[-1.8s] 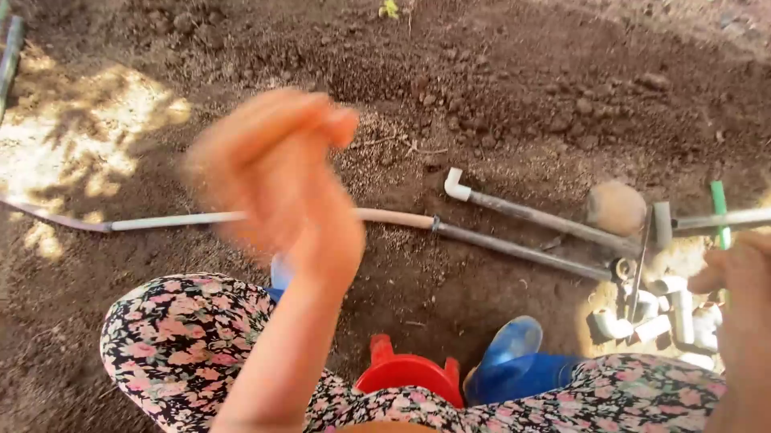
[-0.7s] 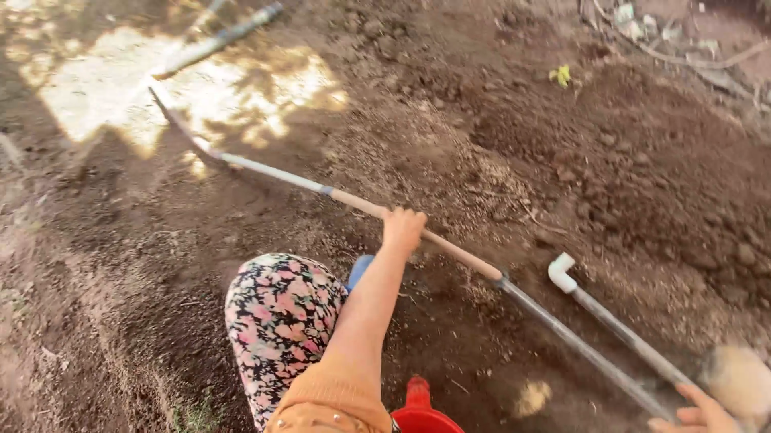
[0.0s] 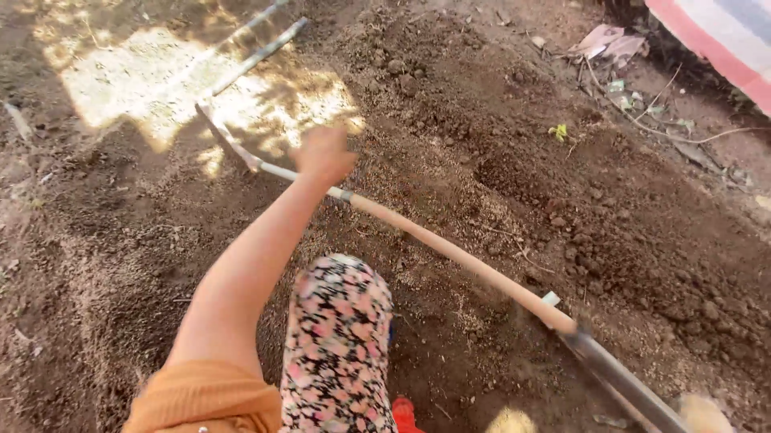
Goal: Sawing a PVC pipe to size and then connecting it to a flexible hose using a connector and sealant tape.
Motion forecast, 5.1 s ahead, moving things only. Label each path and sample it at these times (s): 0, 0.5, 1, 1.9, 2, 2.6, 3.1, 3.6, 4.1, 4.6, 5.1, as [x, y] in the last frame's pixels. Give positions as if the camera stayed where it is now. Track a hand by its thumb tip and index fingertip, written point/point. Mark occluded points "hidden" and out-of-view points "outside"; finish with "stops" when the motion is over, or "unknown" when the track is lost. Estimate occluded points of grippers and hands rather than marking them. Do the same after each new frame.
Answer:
long hose with joined pipe sections: [452, 250] [523, 299] [425, 114] [368, 187] stops
gray PVC pipe with white elbow: [552, 300] [552, 300] [552, 300] [552, 300] [768, 430] [579, 368] [494, 332] stops
hacksaw blade with dark handle: outside outside outside outside outside [667, 423] [622, 360] [596, 368] [551, 398] stops
round tan stone: [701, 416] [701, 416] [701, 416] [701, 416] [701, 416] [701, 416] [701, 416] [701, 416] [701, 416] [714, 429] [721, 374]
left hand: [354, 163]/[346, 150] [318, 163]/[326, 173] outside [410, 223]/[417, 171] [465, 270]/[495, 213] [511, 355]/[535, 323] [520, 358]/[548, 327] [498, 346]/[509, 317] [501, 348]/[519, 324] [483, 339]/[500, 311] [491, 358]/[508, 330]

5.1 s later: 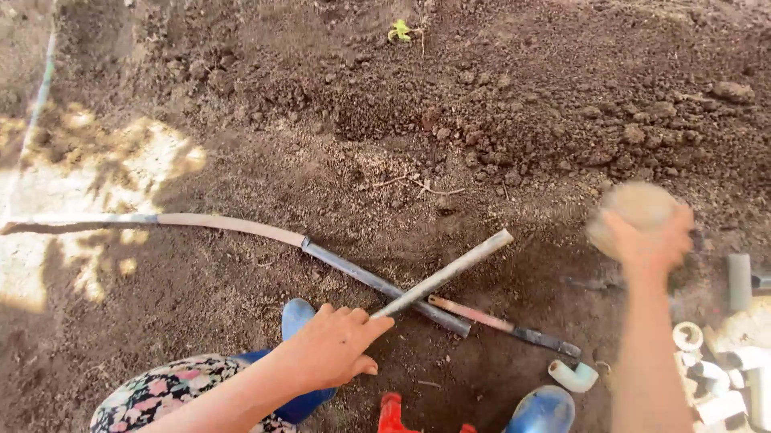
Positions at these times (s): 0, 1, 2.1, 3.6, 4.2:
round tan stone: [636, 219] [452, 225] stops
left hand: [376, 368]/[387, 321] [364, 392]/[378, 332] [388, 362]/[398, 311] [365, 342]/[378, 286] [388, 359]/[400, 306]
right hand: [607, 214]/[668, 203] [416, 211]/[472, 224] [495, 303]/[499, 290] [388, 308]/[388, 295] [482, 322]/[493, 312]

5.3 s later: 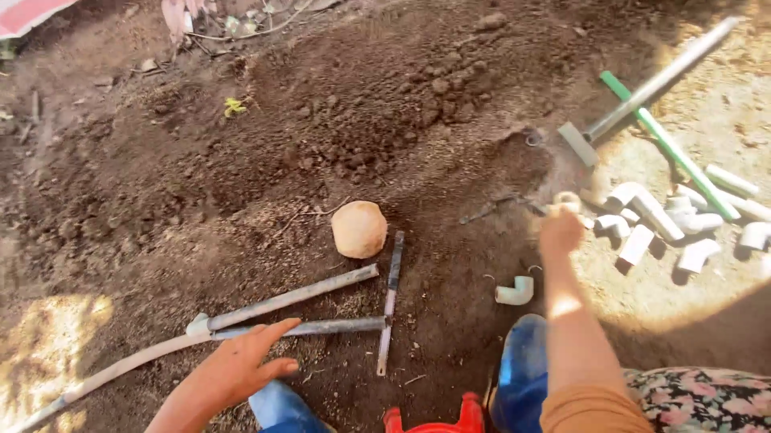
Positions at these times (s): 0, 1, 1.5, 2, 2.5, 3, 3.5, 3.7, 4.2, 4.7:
small roll of sealant tape: [566, 203] [446, 292] stops
black rubber strip: [504, 202] [504, 202] [504, 202] [504, 202] [578, 203] [518, 222] [364, 304] [361, 293] [320, 278] [335, 282]
left hand: [294, 368]/[297, 325] [263, 357]/[260, 318] [292, 358]/[286, 313] [315, 352]/[317, 310] [308, 371]/[312, 325] [347, 366]/[347, 318] [368, 328]/[347, 278] [347, 315]/[339, 280] [301, 306]/[313, 309] [313, 320]/[318, 317]
right hand: [542, 210]/[549, 217] [652, 188]/[661, 160] [649, 257]/[650, 256] [556, 212]/[557, 205] [566, 220]/[569, 221] [539, 239]/[521, 233] [358, 310]/[362, 301] [354, 314]/[347, 301] [316, 293]/[290, 274] [318, 243]/[323, 258]

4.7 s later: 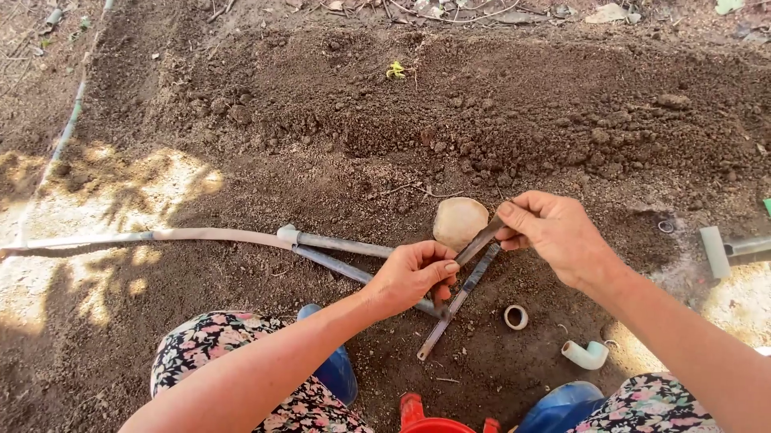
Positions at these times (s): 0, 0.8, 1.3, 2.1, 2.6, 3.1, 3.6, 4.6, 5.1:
gray PVC pipe with white elbow: [367, 249] [367, 249] [367, 249] [367, 249] [367, 249] [367, 249] [367, 249] [368, 247] [374, 220]
hacksaw blade with dark handle: [459, 300] [459, 300] [459, 300] [459, 300] [474, 302] [485, 295] [486, 270] [553, 236] [497, 251]
black rubber strip: [476, 247] [513, 239] [609, 344] stops
left hand: [456, 266]/[457, 267] [445, 290]/[443, 288] [401, 351]/[402, 338] [402, 287]/[399, 281] [400, 291]/[405, 281] [414, 254]/[422, 245] [479, 247]/[474, 254] [422, 260]/[428, 244] [430, 222]/[431, 207]
right hand: [504, 204]/[496, 219] [566, 202]/[559, 205] [672, 304]/[683, 313] [421, 348]/[423, 337] [463, 344]/[480, 312] [479, 329]/[487, 321] [471, 311]/[466, 316] [524, 303]/[530, 293] [498, 281]/[504, 268]

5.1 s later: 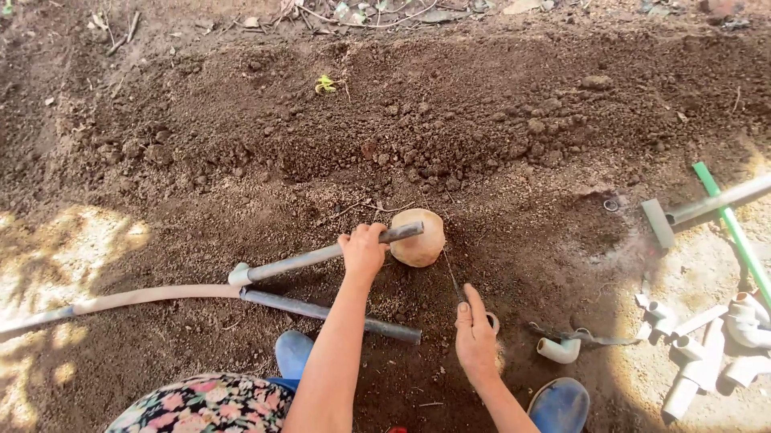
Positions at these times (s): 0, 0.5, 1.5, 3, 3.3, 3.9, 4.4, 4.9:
hacksaw blade with dark handle: [455, 283] [435, 269] [423, 237] [437, 276] [436, 272] [437, 283] [423, 241] [423, 240]
left hand: [386, 247]/[384, 232] [412, 234]/[412, 229] [420, 238]/[412, 230] stops
right hand: [463, 307]/[467, 288] [452, 309]/[453, 296] [434, 256]/[433, 251] [444, 307]/[448, 289] [445, 298]/[447, 286] [446, 301]/[443, 290] [431, 260]/[432, 253] [431, 256]/[433, 250]

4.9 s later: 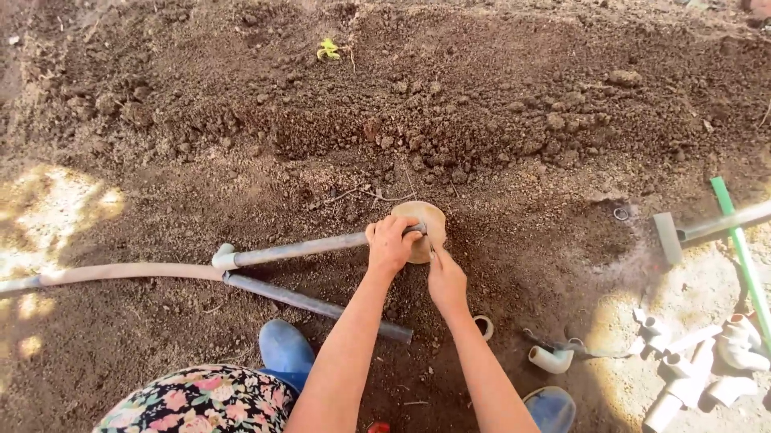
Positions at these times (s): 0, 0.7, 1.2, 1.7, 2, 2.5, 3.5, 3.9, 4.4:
hacksaw blade with dark handle: [428, 238] [425, 237] [443, 289] [437, 273] [431, 251] [444, 288] [426, 239] [436, 272] [443, 289]
right hand: [435, 257]/[437, 249] [435, 256]/[437, 247] [450, 320]/[451, 302] [444, 302]/[442, 287] [439, 276]/[439, 263] [450, 319]/[451, 302] [436, 267]/[436, 252] [442, 296]/[443, 279] [453, 320]/[451, 303]

